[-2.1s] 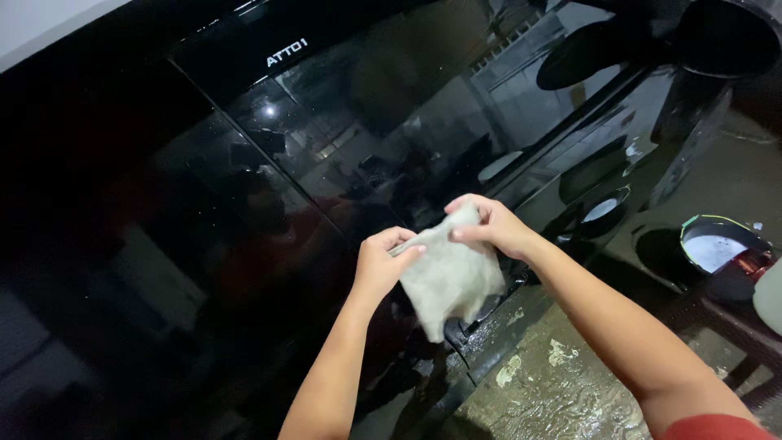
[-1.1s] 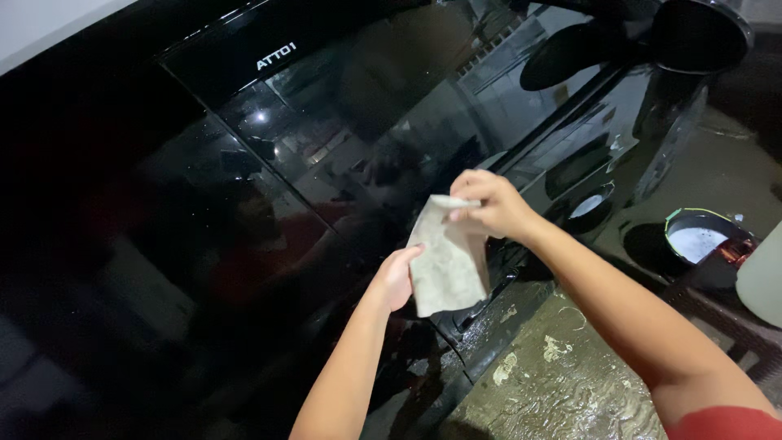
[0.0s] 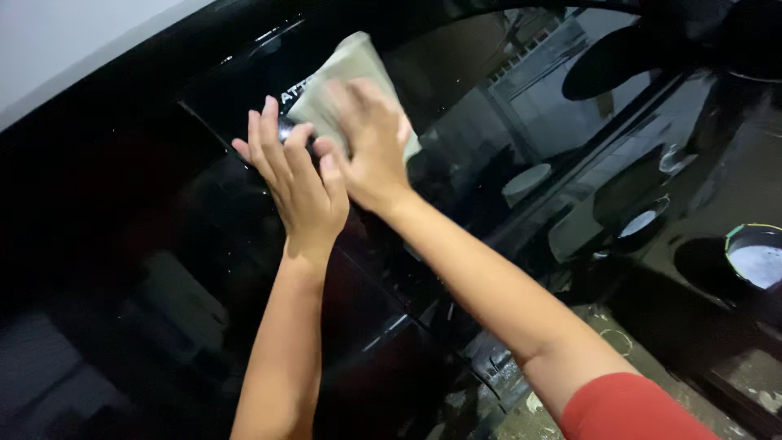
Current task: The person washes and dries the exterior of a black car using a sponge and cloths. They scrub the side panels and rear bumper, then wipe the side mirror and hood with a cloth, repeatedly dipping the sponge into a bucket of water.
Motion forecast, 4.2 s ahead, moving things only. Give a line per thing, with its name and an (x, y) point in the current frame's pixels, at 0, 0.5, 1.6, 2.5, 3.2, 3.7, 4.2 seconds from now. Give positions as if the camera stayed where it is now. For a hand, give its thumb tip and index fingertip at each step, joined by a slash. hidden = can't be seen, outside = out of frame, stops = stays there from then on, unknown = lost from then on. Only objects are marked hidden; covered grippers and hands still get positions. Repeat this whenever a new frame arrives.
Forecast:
beige chamois cloth: (354, 98) (351, 128) (470, 129) (502, 129) (589, 102) (627, 99) (547, 148)
left hand: (329, 151)/(311, 123) (338, 187)/(304, 160) (417, 236)/(395, 204) (455, 251)/(436, 216) (485, 261)/(474, 226) (469, 277)/(458, 244) (451, 295)/(440, 264)
right hand: (322, 150)/(329, 100) (342, 171)/(320, 144) (461, 161)/(457, 133) (493, 158)/(492, 131) (578, 121)/(601, 95) (595, 116)/(623, 103) (526, 179)/(538, 152)

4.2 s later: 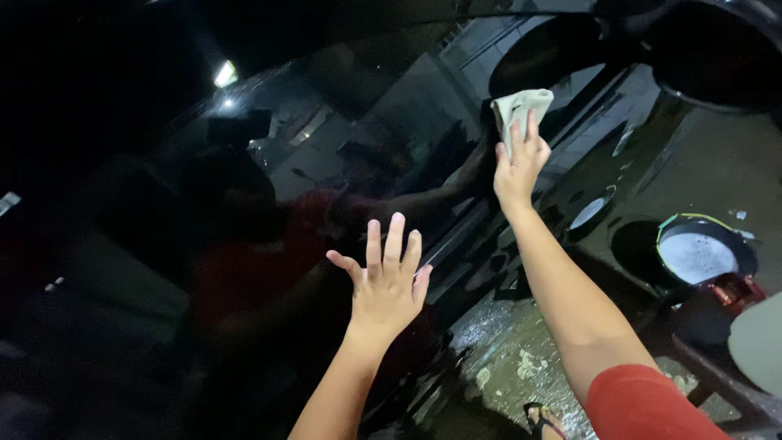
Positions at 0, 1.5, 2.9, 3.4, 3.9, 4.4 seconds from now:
beige chamois cloth: (520, 115) (389, 192) (492, 201) (413, 304) (338, 218) (299, 36)
left hand: (427, 265)/(414, 235) (372, 267)/(363, 240) (341, 299)/(318, 270) (388, 306)/(380, 297) (312, 300)/(278, 282) (267, 203)/(223, 169)
right hand: (500, 148)/(511, 120) (407, 224)/(376, 212) (498, 196)/(492, 180) (418, 300)/(395, 271) (347, 203)/(340, 184) (218, 56)/(213, 29)

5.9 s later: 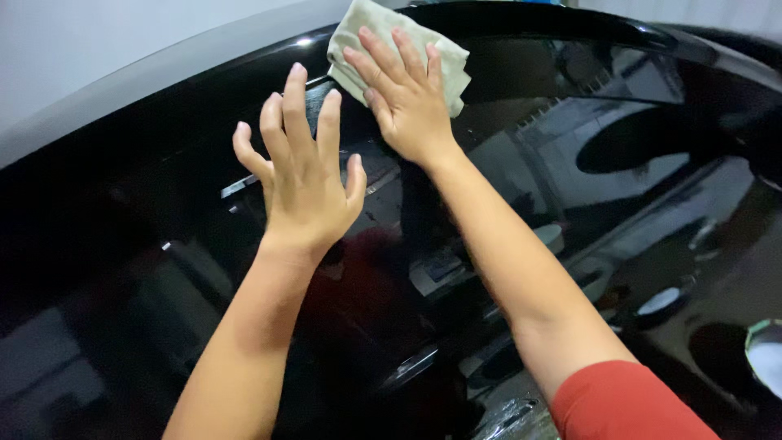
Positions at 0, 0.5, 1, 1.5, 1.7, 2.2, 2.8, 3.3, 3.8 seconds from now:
beige chamois cloth: (398, 56) (554, 71) (611, 131) (645, 148) (678, 153) (715, 150) (731, 213) (660, 287) (553, 335)
left hand: (356, 161)/(333, 97) (465, 155)/(466, 89) (517, 164)/(521, 105) (569, 170)/(576, 116) (593, 172)/(602, 120) (642, 189)/(650, 135) (680, 269)/(682, 211) (516, 376)/(518, 346) outside/(424, 435)
right hand: (372, 91)/(351, 52) (522, 88)/(521, 49) (590, 130)/(594, 104) (632, 137)/(640, 120) (665, 138)/(678, 122) (698, 152)/(706, 135) outside/(767, 178) (663, 281)/(681, 266) (573, 331)/(562, 316)

